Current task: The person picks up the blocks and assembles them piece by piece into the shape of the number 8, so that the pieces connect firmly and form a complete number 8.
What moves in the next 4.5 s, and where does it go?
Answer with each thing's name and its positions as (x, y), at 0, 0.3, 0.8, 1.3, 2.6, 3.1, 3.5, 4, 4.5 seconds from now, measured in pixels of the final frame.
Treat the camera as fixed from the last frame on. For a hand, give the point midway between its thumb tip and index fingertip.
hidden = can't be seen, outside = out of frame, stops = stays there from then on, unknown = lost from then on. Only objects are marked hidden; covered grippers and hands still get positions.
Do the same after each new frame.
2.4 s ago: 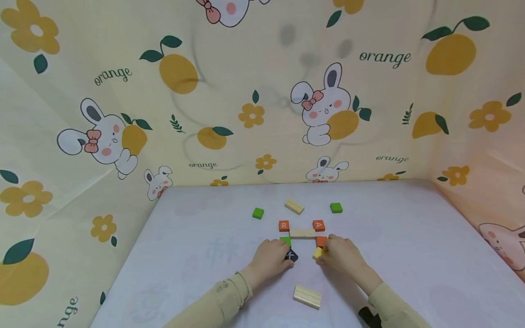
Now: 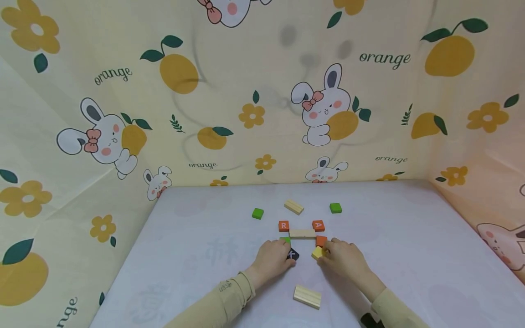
wide wooden block: (308, 297) (308, 297) (306, 295) (306, 287) (305, 271) (306, 269) stops
left hand: (296, 258) (296, 258) (296, 258) (296, 259) (296, 260) (295, 259) (295, 258) (302, 265) (305, 268)
right hand: (327, 258) (322, 261) (314, 295) (316, 286) (315, 271) (315, 267) (315, 265) (319, 258) (334, 236)

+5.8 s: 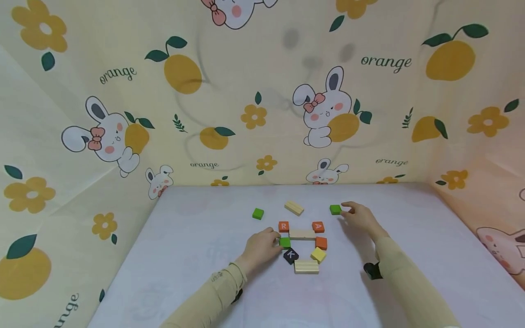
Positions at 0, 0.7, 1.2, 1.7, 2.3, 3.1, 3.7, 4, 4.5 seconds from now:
green square block: (336, 210) (335, 209) (328, 211) (316, 214) (312, 216) stops
left hand: (286, 243) (285, 243) (285, 243) (285, 243) (285, 243) (284, 243) (268, 220) (263, 211) (262, 212)
right hand: (345, 209) (344, 207) (336, 209) (324, 212) (319, 213) stops

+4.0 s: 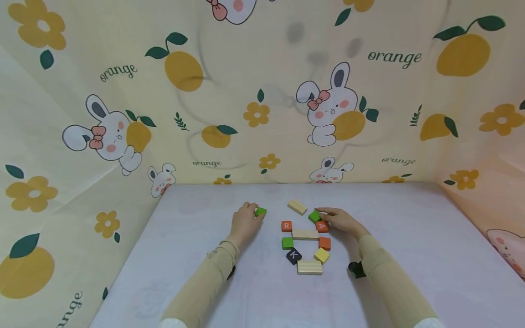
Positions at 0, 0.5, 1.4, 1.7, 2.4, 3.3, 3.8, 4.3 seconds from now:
green square block: (261, 212) (260, 213) (271, 212) (277, 214) (288, 215) stops
left hand: (266, 211) (265, 211) (275, 211) (281, 211) (291, 213) stops

